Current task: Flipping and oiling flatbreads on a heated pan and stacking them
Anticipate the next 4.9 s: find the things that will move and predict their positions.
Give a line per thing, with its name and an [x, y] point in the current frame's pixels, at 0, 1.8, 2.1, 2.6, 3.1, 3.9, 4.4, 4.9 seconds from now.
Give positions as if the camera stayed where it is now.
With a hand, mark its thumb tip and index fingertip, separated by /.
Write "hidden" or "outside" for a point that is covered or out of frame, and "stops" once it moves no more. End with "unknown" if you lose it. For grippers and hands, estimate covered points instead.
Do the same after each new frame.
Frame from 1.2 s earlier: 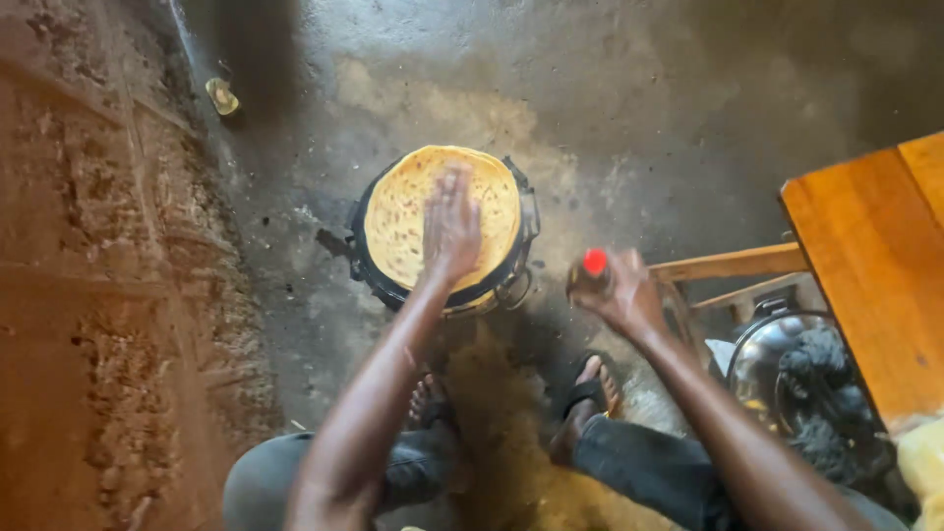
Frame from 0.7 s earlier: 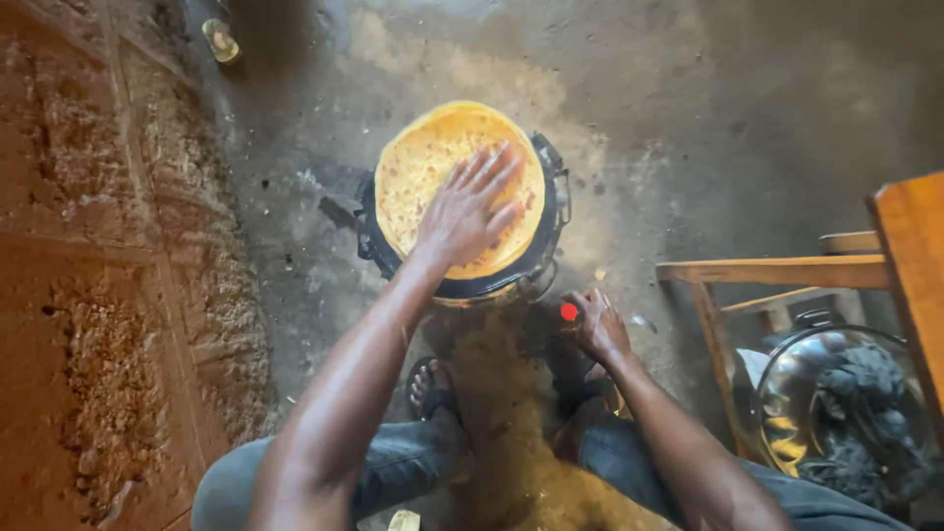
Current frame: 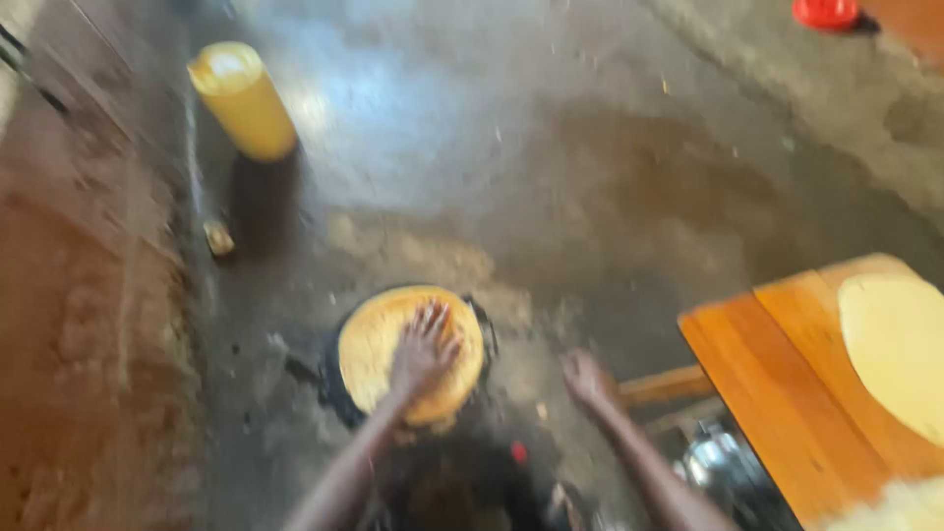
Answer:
metal spoon: hidden [542, 529] [505, 438] [543, 399] [545, 340] [518, 326] [510, 303] [513, 314]
left hand: [457, 340]/[441, 308] [469, 361]/[462, 321] [453, 351]/[439, 315] [452, 372]/[451, 328] [454, 330]/[437, 300] [451, 341]/[430, 311] [458, 329]/[437, 303] [452, 342]/[439, 316]
right hand: [565, 369]/[568, 386] outside outside/[462, 521] [442, 443]/[455, 448] [528, 341]/[525, 369] [526, 296]/[516, 327] [520, 278]/[509, 313] [523, 287]/[513, 305]

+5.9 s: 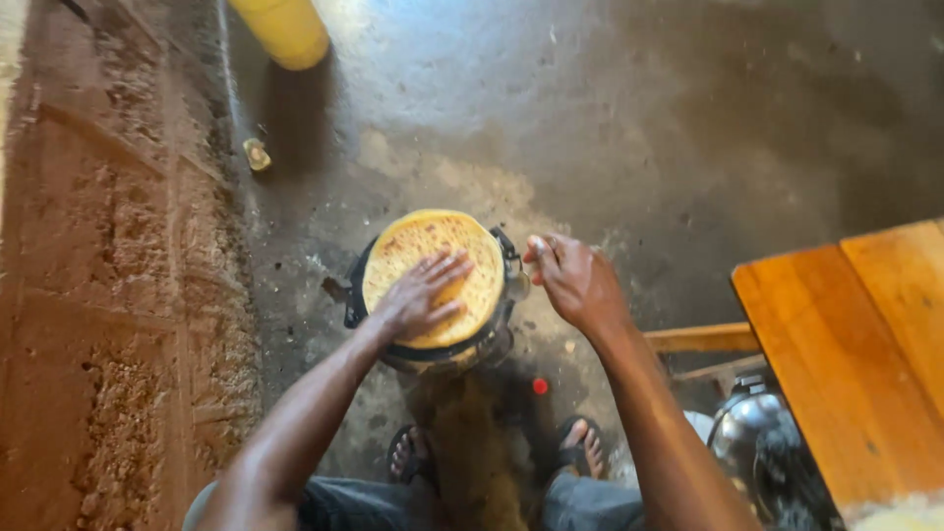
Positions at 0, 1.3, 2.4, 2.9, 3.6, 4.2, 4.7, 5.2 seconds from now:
stack of cooked flatbreads: [432, 277] [409, 278] [430, 279] [424, 276] [410, 263] [854, 304] [760, 314] [825, 365]
metal spoon: [521, 276] [495, 239] [520, 266] [519, 276] [406, 293] outside outside outside
left hand: [464, 309]/[473, 266] [406, 253]/[395, 242] [486, 280]/[485, 240] [475, 287]/[473, 246] [433, 241]/[429, 216] [867, 289]/[838, 232] [836, 392]/[838, 334] [929, 365]/[918, 314]
right hand: [538, 243]/[529, 264] [528, 231]/[506, 235] [544, 254]/[524, 261] [549, 262]/[528, 269] [368, 326]/[380, 323] outside outside outside

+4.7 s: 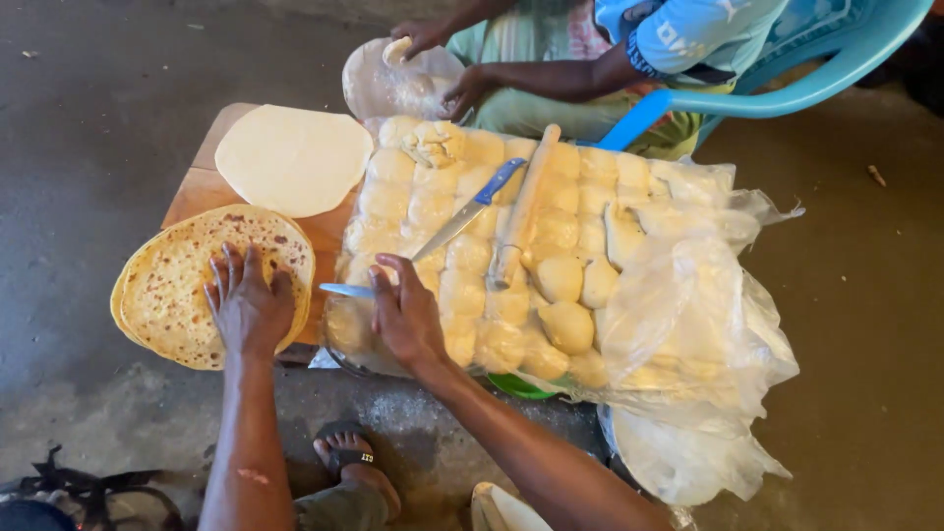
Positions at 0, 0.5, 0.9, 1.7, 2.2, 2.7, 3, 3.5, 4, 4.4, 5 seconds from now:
stack of cooked flatbreads: [212, 286] [255, 278] stops
rolled raw dough round: [293, 159] [293, 159] [339, 145] [194, 269] outside outside outside outside outside outside outside
left hand: [284, 274]/[253, 247] [232, 239]/[199, 223] [251, 212]/[258, 201] [190, 255]/[209, 218] outside outside outside outside outside outside [121, 445]/[91, 420]
right hand: [372, 272]/[373, 263] [325, 162]/[324, 164] [345, 106]/[377, 118] [421, 385]/[417, 382] outside outside outside outside outside outside [201, 257]/[210, 256]

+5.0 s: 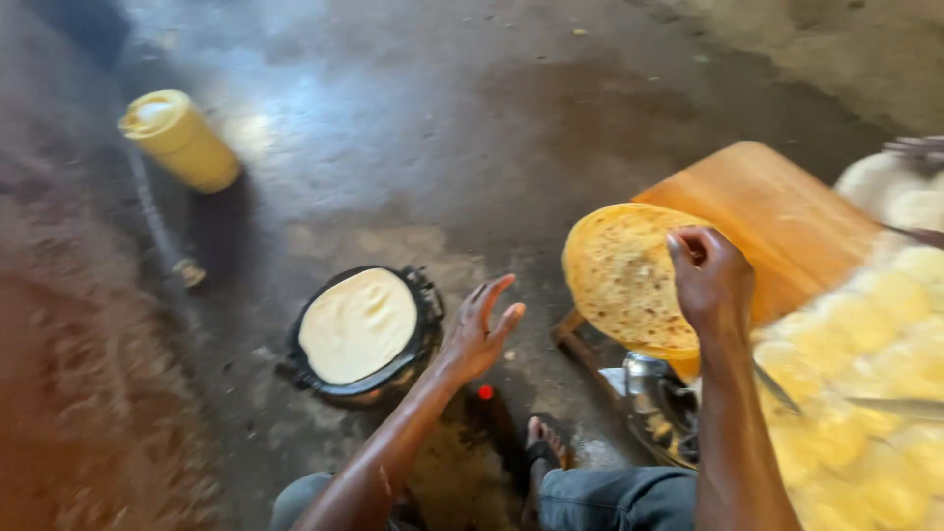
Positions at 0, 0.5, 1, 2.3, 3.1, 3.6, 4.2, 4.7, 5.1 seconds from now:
stack of cooked flatbreads: [639, 279] [639, 279] [647, 275] [645, 278] [651, 279] [661, 279] [430, 295] [344, 315] [360, 319]
metal spoon: [773, 385] [791, 338] [807, 296] [755, 250] [745, 253] [734, 248] [421, 244] [332, 257] [362, 267]
left hand: [517, 310]/[512, 280] [571, 281]/[563, 278] [569, 278]/[560, 275] [571, 267]/[568, 267] [555, 240]/[571, 267] [597, 257]/[590, 267] [392, 303]/[384, 296] [311, 327]/[306, 326] [322, 337]/[313, 329]
right hand: [672, 239]/[672, 242] [719, 342]/[729, 334] [822, 326]/[825, 327] [733, 271]/[733, 277] [723, 270]/[741, 283] [711, 264]/[743, 286] [464, 271]/[460, 263] [372, 281]/[378, 287] [394, 290]/[398, 294]

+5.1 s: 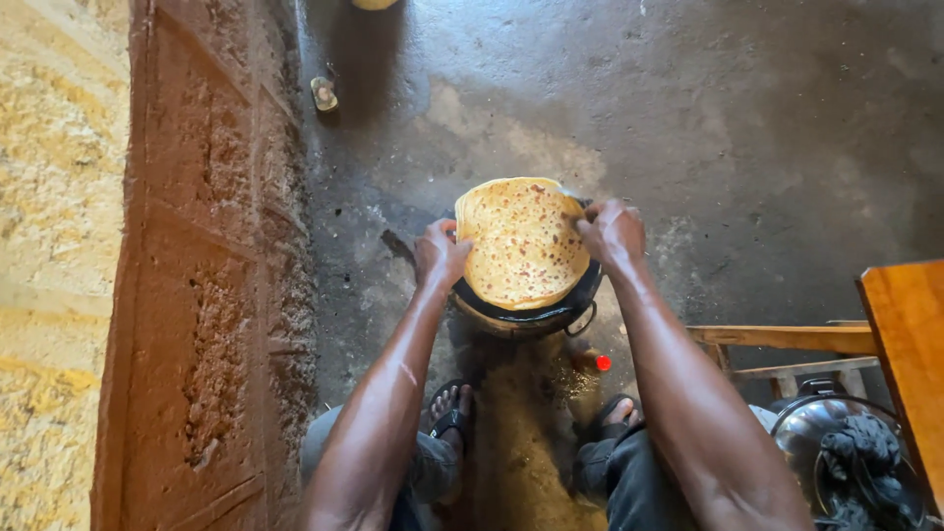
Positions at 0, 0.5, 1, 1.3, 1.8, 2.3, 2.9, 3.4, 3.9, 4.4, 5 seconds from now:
stack of cooked flatbreads: [522, 243] [516, 246] [524, 245] [520, 245] [521, 248] [497, 243] [501, 241] [506, 243] [516, 245] stops
oil bottle with red cap: [586, 381] [586, 381] [586, 381] [586, 381] [586, 381] [586, 381] [586, 381] [583, 356] [639, 261] [612, 289] [657, 202]
metal spoon: [578, 199] [631, 242] [654, 224] [634, 238] [633, 239] [579, 245] hidden hidden [743, 260] [731, 281] hidden
left hand: [471, 241]/[462, 228] [532, 248]/[535, 215] [585, 247]/[581, 209] [564, 231]/[550, 197] [548, 231]/[532, 207] [515, 213]/[506, 222] [531, 233]/[512, 228] [536, 226]/[522, 225] [545, 230]/[534, 228] [540, 233]/[531, 233] [556, 244]/[558, 214]
right hand: [577, 230]/[575, 235] [645, 252]/[638, 249] [663, 223]/[658, 225] [665, 221]/[639, 229] [665, 225]/[639, 232] [630, 238]/[592, 239] [609, 386]/[622, 356] [577, 348]/[592, 347] [627, 278]/[665, 263] [616, 306]/[649, 284] [605, 225]/[650, 191]

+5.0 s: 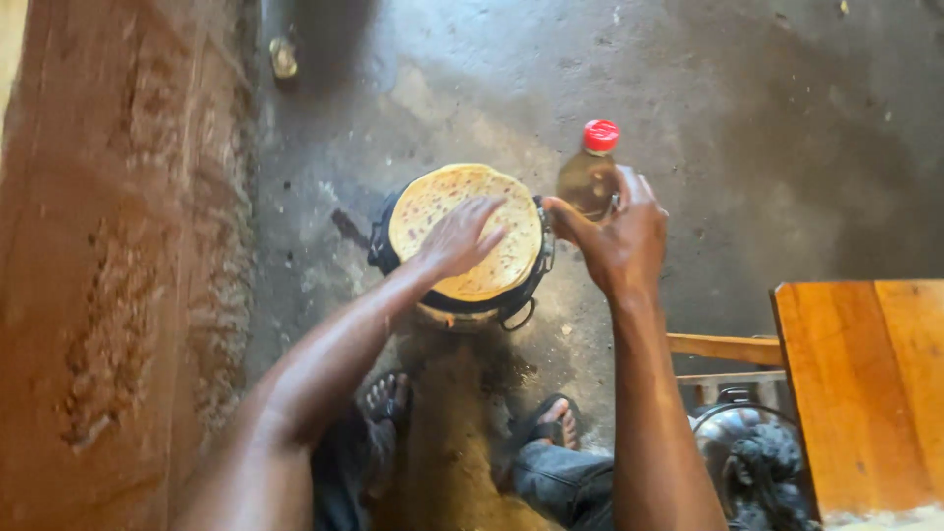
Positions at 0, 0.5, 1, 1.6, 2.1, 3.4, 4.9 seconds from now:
oil bottle with red cap: [590, 183] [672, 176] [710, 167] [719, 168] [714, 169] [681, 181] [678, 181]
left hand: [503, 230]/[508, 200] [520, 251]/[525, 208] [507, 232]/[510, 193] [514, 248]/[522, 206] [495, 229]/[501, 191] [520, 237]/[515, 195] [515, 246]/[515, 204]
right hand: [545, 210]/[593, 180] [583, 200]/[629, 178] [596, 188]/[639, 166] [599, 187]/[642, 171] [601, 183]/[637, 181] [584, 192]/[625, 187] [574, 200]/[620, 177]

